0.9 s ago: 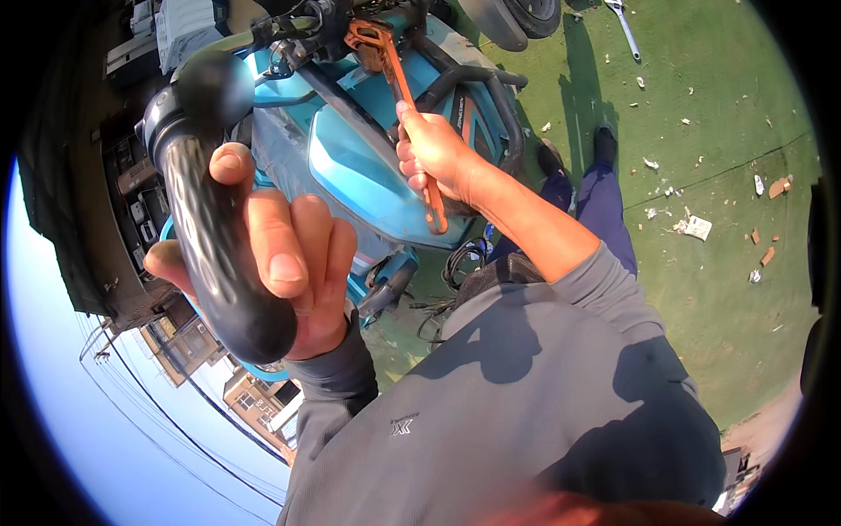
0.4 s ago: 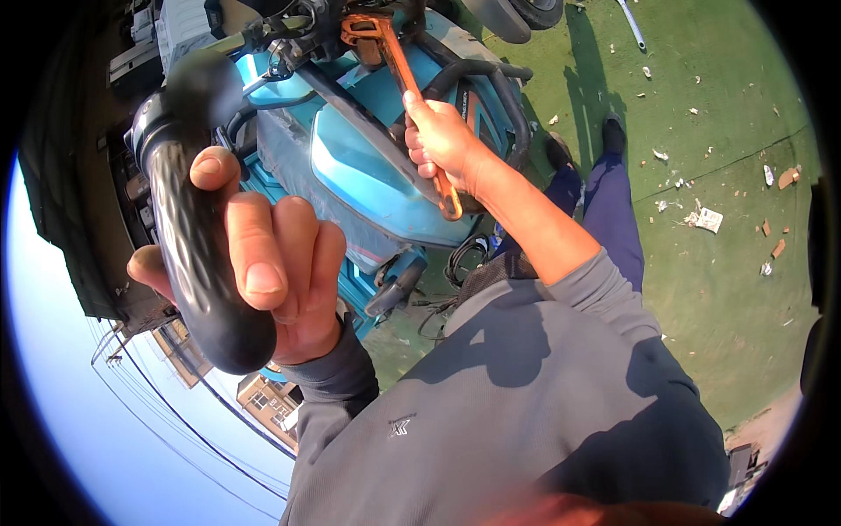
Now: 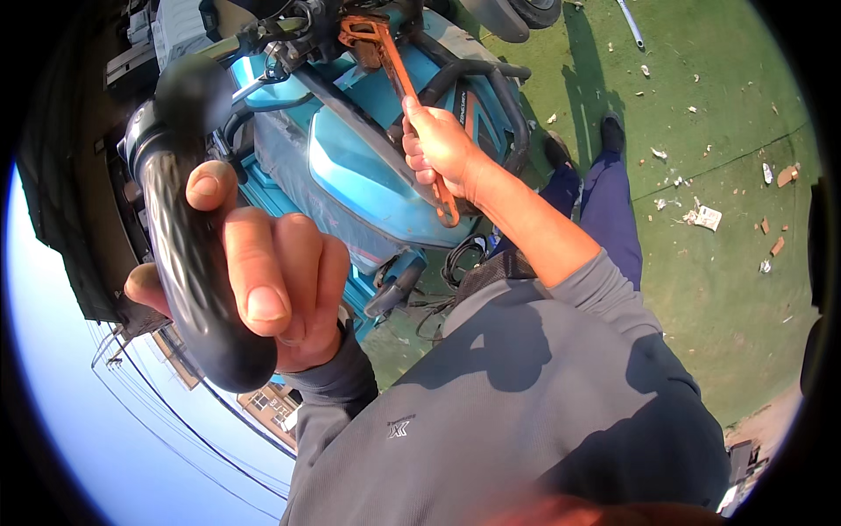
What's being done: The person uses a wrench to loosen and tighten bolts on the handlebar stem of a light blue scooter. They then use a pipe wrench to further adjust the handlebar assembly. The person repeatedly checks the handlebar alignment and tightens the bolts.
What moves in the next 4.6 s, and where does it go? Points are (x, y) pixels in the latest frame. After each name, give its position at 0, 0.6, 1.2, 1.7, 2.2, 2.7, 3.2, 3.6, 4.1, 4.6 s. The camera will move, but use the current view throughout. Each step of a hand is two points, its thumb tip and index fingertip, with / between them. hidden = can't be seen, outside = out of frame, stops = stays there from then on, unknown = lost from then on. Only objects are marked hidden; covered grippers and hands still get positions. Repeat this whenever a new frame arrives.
orange pipe wrench: (409, 105) (468, 107) (660, 203) (617, 241) (602, 214) (605, 246) (677, 251) (700, 259) (692, 295) (694, 265)
scooter handlebar with black grips: (289, 43) (248, 53) (310, 40) (311, 39) (325, 25) (313, 34) (284, 51) stops
left hand: (141, 281)/(206, 175) (169, 277)/(256, 190) (236, 150)/(233, 154) (249, 138)/(255, 148) (237, 121)/(239, 127) (246, 138)/(250, 143) (331, 172)/(301, 165) (362, 169)/(315, 179) (341, 180)/(316, 188) (335, 180)/(337, 177)
right hand: (412, 98)/(414, 130) (469, 102)/(470, 132) (662, 189)/(661, 215) (632, 231)/(617, 259) (623, 243)/(596, 263) (624, 230)/(603, 257) (684, 239)/(677, 249) (705, 250)/(701, 271) (689, 286)/(687, 304) (689, 264)/(688, 282)

